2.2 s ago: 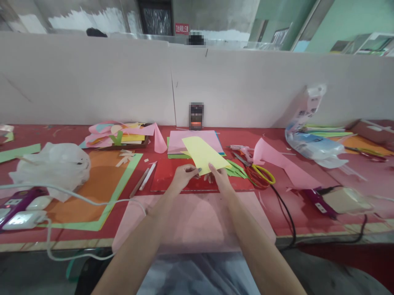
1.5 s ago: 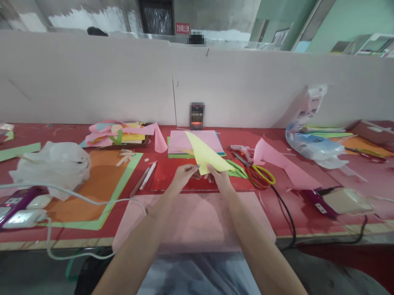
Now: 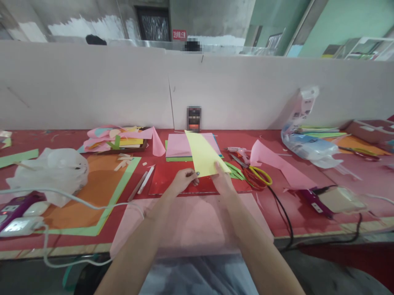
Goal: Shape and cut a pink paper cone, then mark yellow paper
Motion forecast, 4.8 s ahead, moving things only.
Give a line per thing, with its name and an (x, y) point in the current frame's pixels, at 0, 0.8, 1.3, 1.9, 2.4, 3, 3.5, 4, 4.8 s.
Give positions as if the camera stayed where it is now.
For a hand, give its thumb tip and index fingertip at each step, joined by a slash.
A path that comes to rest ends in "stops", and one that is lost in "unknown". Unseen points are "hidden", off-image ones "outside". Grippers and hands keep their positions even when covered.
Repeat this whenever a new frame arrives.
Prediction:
yellow paper sheet: (205, 156) (201, 154) (210, 160) (209, 158) (212, 165) (210, 163) (210, 163) (212, 164) (212, 168)
left hand: (199, 172)/(197, 179) (194, 173)/(190, 178) (194, 179)/(190, 184) (193, 178)/(189, 183) (194, 182)/(189, 186) stops
right hand: (216, 162)/(211, 157) (219, 163)/(217, 158) (217, 171)/(217, 164) (224, 163)/(221, 160) (221, 172)/(219, 163) (219, 169)/(218, 162) (222, 165)/(221, 161) (227, 162)/(226, 162) (218, 173)/(216, 167)

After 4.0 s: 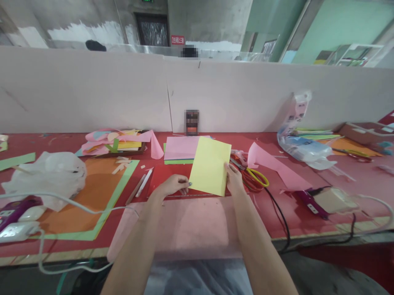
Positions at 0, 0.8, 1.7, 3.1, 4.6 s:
right hand: (224, 165)/(224, 164) (216, 176)/(214, 169) (229, 164)/(229, 160) unknown

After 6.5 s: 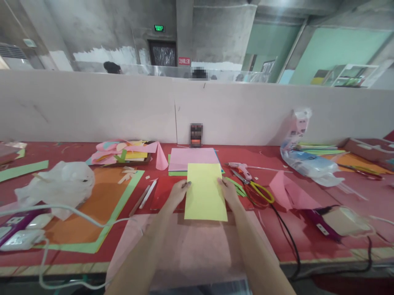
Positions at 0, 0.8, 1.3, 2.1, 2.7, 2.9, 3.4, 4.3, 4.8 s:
yellow paper sheet: (205, 191) (204, 196) (204, 200) (204, 202) (204, 209) (204, 210) (204, 207) (203, 211) (203, 211)
left hand: (192, 182)/(191, 187) (192, 182)/(191, 187) (193, 183)/(192, 188) (191, 181)/(190, 187) (192, 182)/(194, 184) (191, 180)/(192, 184) (190, 180)/(192, 182) (188, 179)/(189, 179) (188, 179)/(189, 179)

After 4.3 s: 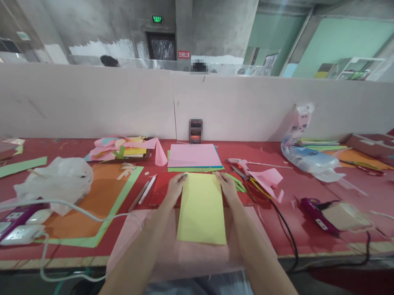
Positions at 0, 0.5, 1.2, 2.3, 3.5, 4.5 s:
yellow paper sheet: (202, 207) (202, 207) (201, 209) (200, 210) (200, 206) (197, 198)
left hand: (187, 176)/(188, 176) (187, 176)/(188, 175) (188, 175)/(189, 174) (188, 176)/(188, 175) (185, 175)/(186, 174) (177, 172)/(178, 172)
right hand: (218, 175)/(214, 178) (214, 177)/(211, 180) (217, 176)/(213, 178) (211, 179)/(210, 179) (215, 176)/(212, 179) (208, 179)/(214, 188)

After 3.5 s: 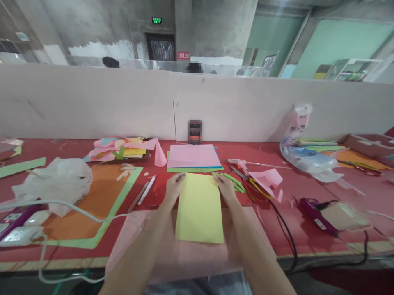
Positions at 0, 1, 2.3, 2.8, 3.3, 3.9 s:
yellow paper sheet: (200, 206) (197, 198) (199, 186) (202, 198) (202, 199) (200, 202)
left hand: (184, 175)/(186, 175) (176, 173)/(178, 173) (186, 175)/(185, 182) (185, 175)/(187, 175) (184, 175)/(186, 174) (179, 173)/(181, 175)
right hand: (215, 176)/(211, 179) (208, 180)/(213, 188) (214, 175)/(210, 178) (211, 180)/(208, 178) stops

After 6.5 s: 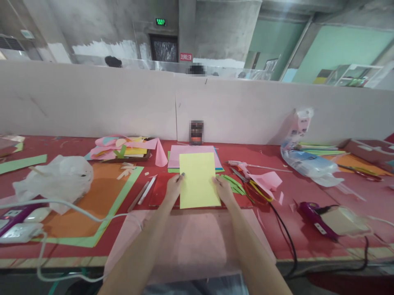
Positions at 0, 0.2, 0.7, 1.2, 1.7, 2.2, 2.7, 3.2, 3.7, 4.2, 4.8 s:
white pen: (147, 190) (147, 190) (147, 190) (147, 190) (147, 190) (147, 190) (147, 190) (151, 183) (190, 176) (201, 177) (203, 181)
left hand: (185, 174)/(182, 183) (188, 177)/(188, 181) (184, 180)/(184, 184) (196, 184)/(197, 179) (200, 200)/(206, 187) (189, 200)/(202, 195) (178, 191)/(185, 187) (148, 183)/(150, 184) (181, 179)/(183, 181) (185, 184)/(187, 181) (192, 186)/(192, 191)
right hand: (214, 177)/(214, 185) (217, 176)/(215, 183) (218, 178)/(215, 179) (252, 184)/(252, 181) (255, 184)/(260, 180) (241, 185)/(239, 184) (212, 194)/(208, 182) (211, 194)/(208, 183) (196, 175)/(193, 189) (202, 170)/(198, 178) (196, 174)/(196, 182)

